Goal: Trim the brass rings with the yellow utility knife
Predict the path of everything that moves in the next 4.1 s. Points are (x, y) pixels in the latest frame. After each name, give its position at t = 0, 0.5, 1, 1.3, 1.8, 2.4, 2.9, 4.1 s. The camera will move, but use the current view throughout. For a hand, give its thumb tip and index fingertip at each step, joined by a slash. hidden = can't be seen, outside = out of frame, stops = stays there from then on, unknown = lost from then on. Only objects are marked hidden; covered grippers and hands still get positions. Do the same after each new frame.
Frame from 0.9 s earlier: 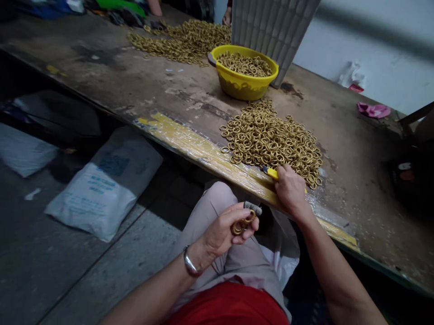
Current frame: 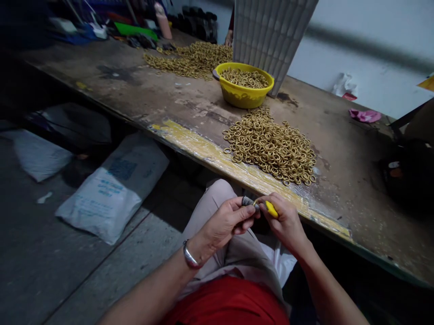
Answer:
yellow utility knife: (271, 209) (264, 206) (277, 179) (288, 177) (278, 202) (270, 215) (287, 185) (273, 216)
handful of brass rings: hidden hidden (233, 212) (236, 215) (241, 218) (244, 214) hidden (242, 214)
brass ring: hidden hidden hidden (275, 178) (258, 204) (261, 205) (252, 206) hidden
left hand: (260, 208)/(256, 214) (259, 215)/(256, 223) (248, 196)/(244, 201) (254, 195)/(248, 202) (260, 204)/(257, 211) (261, 214)/(258, 218) (254, 205)/(248, 215) (263, 212)/(256, 216)
right hand: (264, 207)/(256, 206) (276, 206)/(266, 202) (286, 185)/(280, 182) (278, 177)/(284, 187) (264, 200)/(265, 208) (273, 217)/(264, 216) (292, 190)/(288, 188) (272, 215)/(265, 216)

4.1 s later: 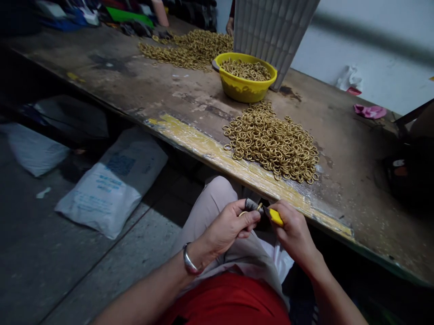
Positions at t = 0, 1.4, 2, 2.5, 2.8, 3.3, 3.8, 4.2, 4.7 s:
yellow utility knife: (275, 216) (279, 205) (270, 197) (274, 173) (270, 199) (270, 216) (268, 212) (277, 177) (281, 191)
handful of brass rings: (243, 215) (242, 224) (240, 214) (237, 214) (239, 213) (242, 225) (241, 214) (246, 225) (241, 212)
left hand: (265, 214)/(257, 216) (261, 211)/(257, 216) (257, 220)/(251, 224) (248, 199)/(250, 206) (251, 194)/(250, 203) (258, 209)/(252, 213) (258, 215)/(252, 220) (261, 208)/(253, 213) (255, 195)/(254, 198)
right hand: (273, 215)/(267, 216) (264, 203)/(262, 210) (280, 200)/(275, 199) (280, 177)/(275, 176) (261, 199)/(258, 204) (270, 215)/(259, 209) (275, 212)/(265, 206) (285, 183)/(279, 178) (267, 190)/(265, 197)

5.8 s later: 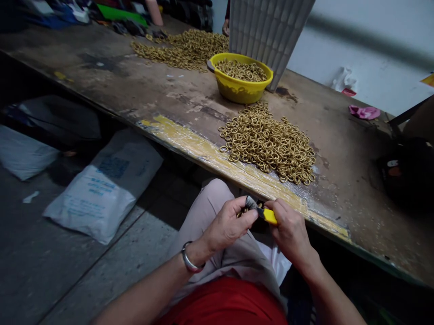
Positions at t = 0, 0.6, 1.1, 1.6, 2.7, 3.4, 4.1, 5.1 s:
yellow utility knife: (269, 216) (295, 190) (287, 184) (283, 181) (288, 204) (271, 215) (298, 189) (310, 172)
handful of brass rings: (242, 212) (243, 211) (250, 216) (254, 221) (253, 206) (251, 217) hidden hidden
left hand: (258, 211)/(251, 218) (263, 215)/(251, 222) (267, 199)/(260, 210) (277, 206)/(264, 213) (269, 206)/(266, 208) (267, 208)/(263, 212) (277, 244)/(274, 226) (271, 159)/(262, 151)
right hand: (273, 215)/(264, 210) (297, 196)/(290, 190) (289, 190)/(286, 187) (290, 186)/(286, 183) (276, 195)/(270, 197) (276, 219)/(266, 211) (299, 193)/(295, 193) (311, 157)/(304, 155)

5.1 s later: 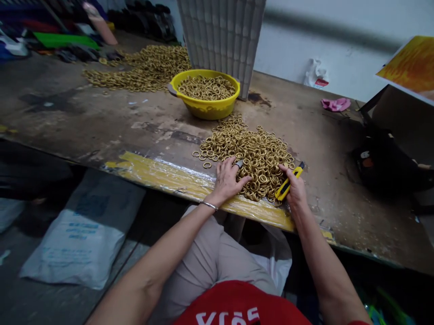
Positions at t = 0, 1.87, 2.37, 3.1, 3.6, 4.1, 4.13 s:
yellow utility knife: (288, 183) (310, 170) (319, 173) (308, 169) stops
pile of brass rings: (248, 159) (294, 151) (301, 147) (250, 170) (252, 170) (256, 172) (256, 173)
right hand: (287, 169)/(281, 166) (313, 155)/(305, 158) (319, 155)/(313, 163) (311, 156)/(298, 159) (311, 155)/(300, 157) (307, 156)/(294, 159) (307, 156)/(294, 159)

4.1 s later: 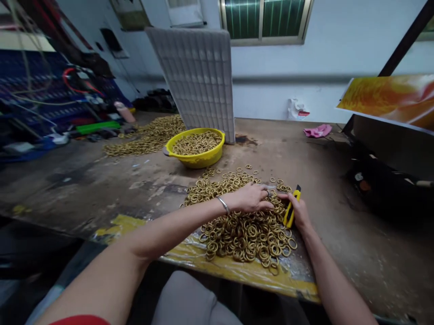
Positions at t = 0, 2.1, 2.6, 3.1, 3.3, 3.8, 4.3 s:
yellow utility knife: (292, 208) hidden (299, 204) (306, 203) (307, 203) (313, 208) (249, 303)

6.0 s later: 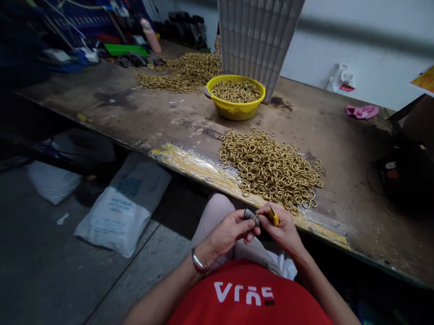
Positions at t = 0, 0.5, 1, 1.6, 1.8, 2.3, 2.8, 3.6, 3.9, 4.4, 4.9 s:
yellow utility knife: (274, 217) (259, 228) (260, 209) (247, 194) (258, 205) (258, 210) (253, 223) (251, 188) (264, 200) (261, 222) (279, 213)
small bunch of brass rings: hidden hidden hidden (233, 219) (228, 215) (231, 223) (232, 223) (222, 219) (231, 219) (233, 220) (245, 233)
brass ring: (257, 218) (250, 217) (247, 223) hidden hidden hidden hidden hidden hidden hidden hidden
brass ring: hidden hidden hidden hidden hidden hidden hidden hidden (244, 205) (251, 212) (263, 230)
left hand: (257, 221)/(256, 225) (251, 223)/(249, 228) (246, 229)/(242, 237) (235, 214)/(236, 213) (239, 214)/(238, 213) (242, 220)/(242, 223) (242, 220)/(240, 226) (226, 206)/(230, 212) (241, 205)/(243, 209) (250, 218)/(248, 224) (260, 237)/(255, 241)
right hand: (260, 216)/(257, 220) (263, 229)/(254, 224) (271, 214)/(265, 212) (248, 200)/(248, 202) (244, 200)/(249, 208) (245, 208)/(250, 219) (258, 225)/(254, 225) (251, 192)/(251, 195) (250, 200)/(251, 207) (261, 222)/(256, 222) (289, 220)/(283, 217)

